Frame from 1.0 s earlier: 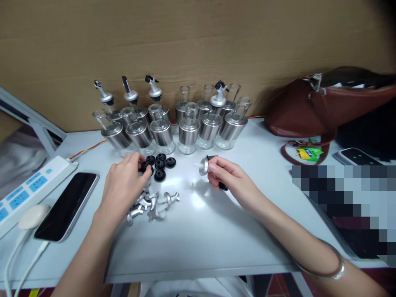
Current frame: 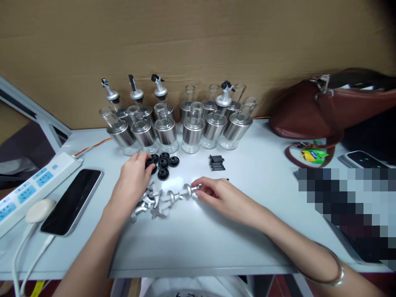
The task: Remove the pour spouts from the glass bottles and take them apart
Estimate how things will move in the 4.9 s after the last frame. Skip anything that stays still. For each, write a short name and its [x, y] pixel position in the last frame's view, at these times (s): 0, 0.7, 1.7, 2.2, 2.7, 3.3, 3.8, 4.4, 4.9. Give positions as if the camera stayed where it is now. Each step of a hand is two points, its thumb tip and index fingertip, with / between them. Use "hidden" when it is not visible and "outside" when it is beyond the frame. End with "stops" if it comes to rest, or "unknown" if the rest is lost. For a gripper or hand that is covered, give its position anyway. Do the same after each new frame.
silver pour spout body: [188, 191] [177, 200] [173, 196] stops
left hand: [152, 165]/[151, 162] [151, 166]/[150, 162] [152, 166]/[150, 163] [155, 165]/[151, 161] [159, 159]/[162, 157] [157, 161]/[162, 161] stops
right hand: [197, 192]/[191, 192] [192, 205]/[176, 194] [193, 207]/[176, 193] [216, 187]/[207, 187] [228, 188]/[221, 190] [225, 186]/[221, 189] [232, 165]/[223, 163] [238, 178]/[234, 182] [239, 190]/[223, 179]

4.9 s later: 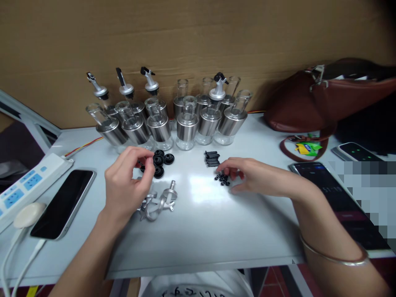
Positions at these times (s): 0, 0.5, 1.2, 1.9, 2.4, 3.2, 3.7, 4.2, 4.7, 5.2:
glass bottle with steel sleeve: [210, 122] [210, 122] [210, 122] [213, 117] [202, 216] [203, 219] [204, 225] [209, 229] stops
silver pour spout body: [218, 92] [218, 92] [218, 92] [232, 79] [211, 185] [221, 209] [222, 229] [213, 208] [229, 222] [218, 193]
black spout lever: [219, 77] [219, 77] [219, 77] [238, 57] [217, 174] [232, 204] [233, 232] [211, 197] [254, 224] [219, 173]
left hand: [148, 158]/[154, 160] [149, 157]/[153, 159] [183, 185]/[189, 187] [171, 194]/[180, 187] [224, 226]/[199, 179] [226, 231]/[207, 197] [227, 237]/[212, 207] [230, 240]/[220, 207] [229, 250]/[215, 204] [231, 250]/[215, 205]
right hand: [234, 186]/[219, 175] [220, 185]/[215, 174] [235, 133]/[229, 117] [224, 79]/[226, 76] [212, 196]/[198, 180] [232, 236]/[204, 196] [221, 253]/[205, 216] [224, 236]/[196, 203] [253, 257]/[212, 209] [236, 202]/[202, 194]

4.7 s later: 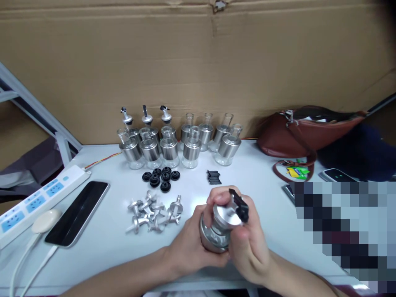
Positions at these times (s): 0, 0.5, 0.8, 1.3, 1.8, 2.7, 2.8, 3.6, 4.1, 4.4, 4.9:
glass bottle with steel sleeve: [213, 233] [214, 233] [217, 230] [220, 231] [218, 229] [210, 148] stops
silver pour spout body: [227, 214] [219, 197] [223, 189] [249, 180] [236, 154] [222, 128] [221, 128] [202, 202] [201, 224] [196, 222] [203, 235]
black spout lever: [239, 205] [219, 179] [222, 168] [268, 171] [243, 143] [221, 118] [219, 119] [199, 191] [199, 208] [195, 204] [203, 214]
black rubber stopper: hidden hidden [226, 204] [241, 185] [232, 160] [223, 136] [221, 136] hidden hidden [197, 229] hidden
left hand: [231, 259]/[218, 216] [233, 258]/[217, 216] [232, 259]/[217, 214] [233, 261]/[218, 212] [234, 261]/[216, 211] [217, 228]/[210, 201] [217, 227]/[210, 201] [212, 215]/[205, 204] [215, 220]/[208, 233] [221, 228]/[202, 230] [217, 244]/[202, 240]
right hand: [241, 230]/[215, 203] [231, 200]/[208, 197] [237, 179]/[207, 193] [268, 203]/[243, 170] unknown

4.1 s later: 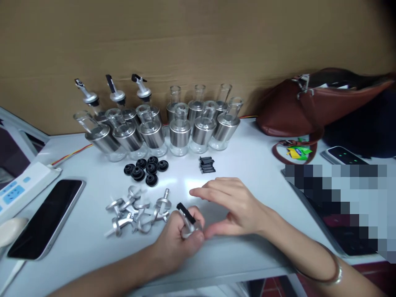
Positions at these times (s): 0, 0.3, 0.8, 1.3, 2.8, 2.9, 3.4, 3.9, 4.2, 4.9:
silver pour spout body: [189, 228] [184, 224] [193, 235] [197, 239] [195, 227] [199, 230] [196, 228] [197, 223] [204, 236] [203, 229]
black spout lever: [186, 213] [180, 208] [189, 219] [191, 219] hidden hidden [219, 166] [216, 163] stops
small black spout cap: hidden hidden hidden hidden [188, 206] [194, 210] [189, 209] [193, 204] [197, 199] [210, 184]
left hand: [204, 229]/[198, 235] [213, 236]/[191, 232] [209, 245]/[192, 242] [213, 250]/[194, 247] [216, 244]/[205, 231] [217, 244]/[204, 222] [221, 248]/[190, 217] [216, 239]/[198, 217] [228, 263]/[216, 243] [217, 242]/[216, 233]
right hand: [199, 235]/[192, 197] [199, 235]/[191, 194] [196, 238]/[183, 210] [195, 231]/[187, 211] [213, 196]/[206, 199] [220, 174]/[213, 179] [221, 159]/[225, 163] [219, 159]/[218, 157] [201, 206]/[195, 209] [213, 186]/[211, 183]

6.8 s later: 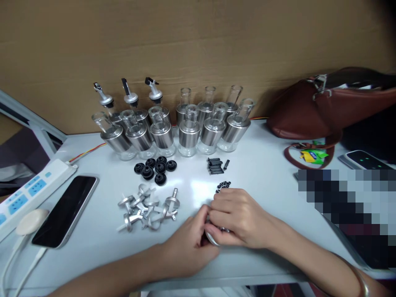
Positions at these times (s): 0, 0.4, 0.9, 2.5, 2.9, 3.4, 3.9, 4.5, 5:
silver pour spout body: [213, 236] [217, 247] [218, 284] [307, 238] [219, 188] [212, 191] [201, 187] [191, 200] hidden
black rubber stopper: hidden [208, 245] hidden [199, 271] [144, 164] [149, 161] [162, 169] [195, 173] [182, 167]
right hand: [205, 221]/[221, 232] [210, 232]/[234, 244] outside/[254, 282] [306, 227]/[281, 239] [230, 185]/[232, 189] [220, 184]/[221, 187] [214, 194]/[212, 197] [206, 215]/[197, 212] [203, 212]/[188, 204]

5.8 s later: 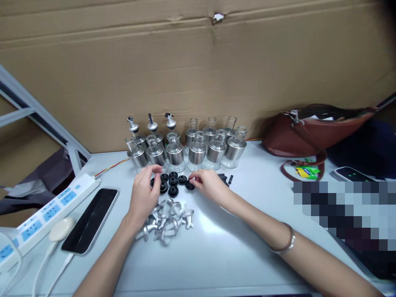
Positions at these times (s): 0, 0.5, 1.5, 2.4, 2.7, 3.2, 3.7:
glass bottle with steel sleeve: [173, 139] [173, 139] [186, 107] [221, 229] [223, 234] [216, 243] [213, 243]
silver pour spout with black lever: [170, 122] [170, 122] [202, 57] [236, 205] [230, 186] [214, 190] [220, 188]
left hand: [157, 174]/[161, 172] [162, 178]/[166, 177] [179, 193]/[181, 181] [232, 250]/[213, 201] [239, 265]/[223, 227] [236, 269]/[227, 243] [235, 282]/[228, 248]
right hand: [193, 181]/[189, 181] [191, 179]/[188, 183] [194, 69]/[197, 32] [246, 219]/[234, 184] [226, 193]/[227, 188] [189, 203]/[202, 200] [210, 204]/[208, 200]

